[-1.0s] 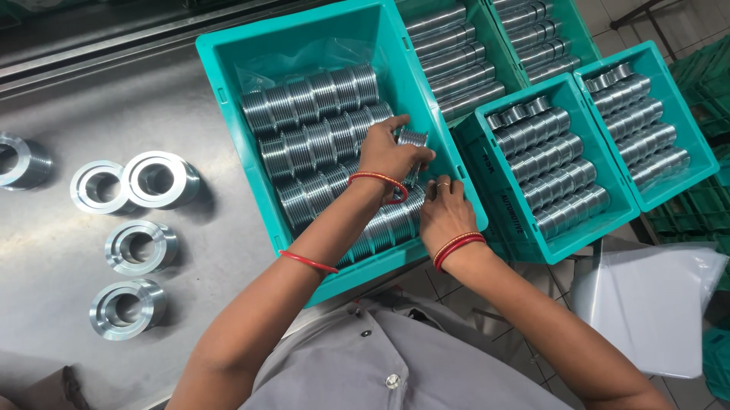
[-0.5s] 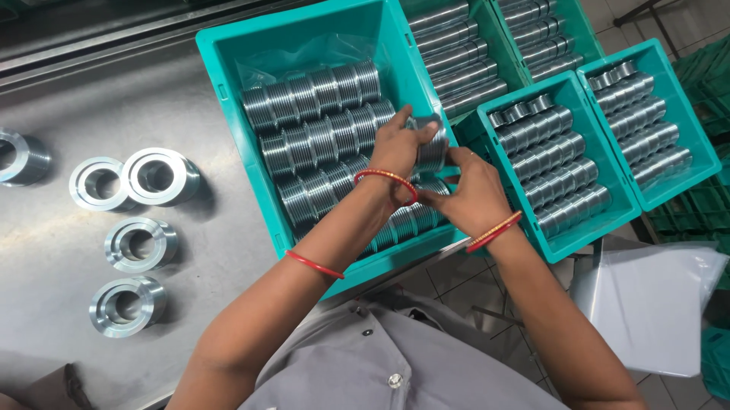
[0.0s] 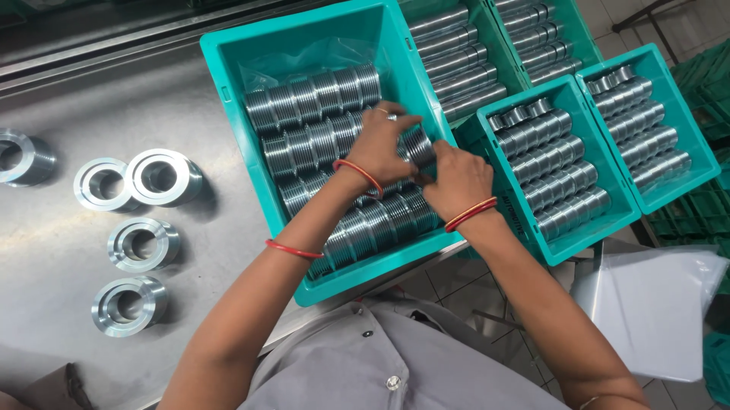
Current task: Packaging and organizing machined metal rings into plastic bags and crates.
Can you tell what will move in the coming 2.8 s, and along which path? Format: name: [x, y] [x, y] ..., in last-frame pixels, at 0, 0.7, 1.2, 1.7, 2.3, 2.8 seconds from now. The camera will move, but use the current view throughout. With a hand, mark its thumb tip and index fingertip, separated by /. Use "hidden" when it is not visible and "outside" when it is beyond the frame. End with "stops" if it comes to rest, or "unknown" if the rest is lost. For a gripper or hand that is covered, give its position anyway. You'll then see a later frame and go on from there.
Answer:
threaded metal ring: [417, 149] [433, 152] [433, 156] hidden hidden hidden
left hand: [413, 163]/[408, 118] [433, 174]/[421, 129] [435, 175]/[421, 116] [382, 145]/[385, 116] [320, 165]/[315, 130] [302, 136]/[287, 89]
right hand: [418, 178]/[438, 150] [434, 187]/[450, 146] [443, 177]/[448, 137] [405, 138]/[398, 103] [367, 142]/[360, 106] [327, 96]/[323, 65]

